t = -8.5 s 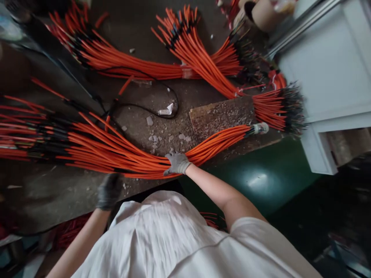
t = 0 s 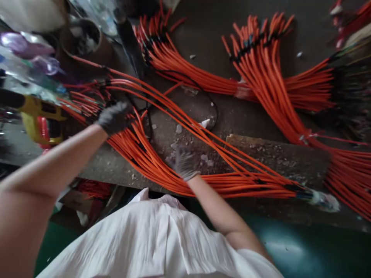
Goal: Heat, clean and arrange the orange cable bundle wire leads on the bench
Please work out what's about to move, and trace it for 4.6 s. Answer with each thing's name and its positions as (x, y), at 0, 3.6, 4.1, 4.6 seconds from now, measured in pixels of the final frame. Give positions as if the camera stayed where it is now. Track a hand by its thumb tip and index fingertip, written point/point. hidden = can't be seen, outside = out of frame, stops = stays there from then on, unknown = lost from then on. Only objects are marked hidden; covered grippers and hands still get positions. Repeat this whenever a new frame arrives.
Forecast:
right hand: (174, 154)/(180, 142) (227, 170)/(234, 163) (244, 174)/(241, 168) (227, 167)/(235, 160)

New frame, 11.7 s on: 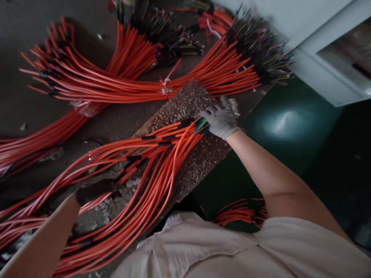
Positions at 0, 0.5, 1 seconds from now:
orange cable bundle with white taped end: (130, 216) (116, 231) (117, 230)
right hand: (208, 116)/(201, 113) (135, 170)/(133, 161) (170, 156)/(168, 152)

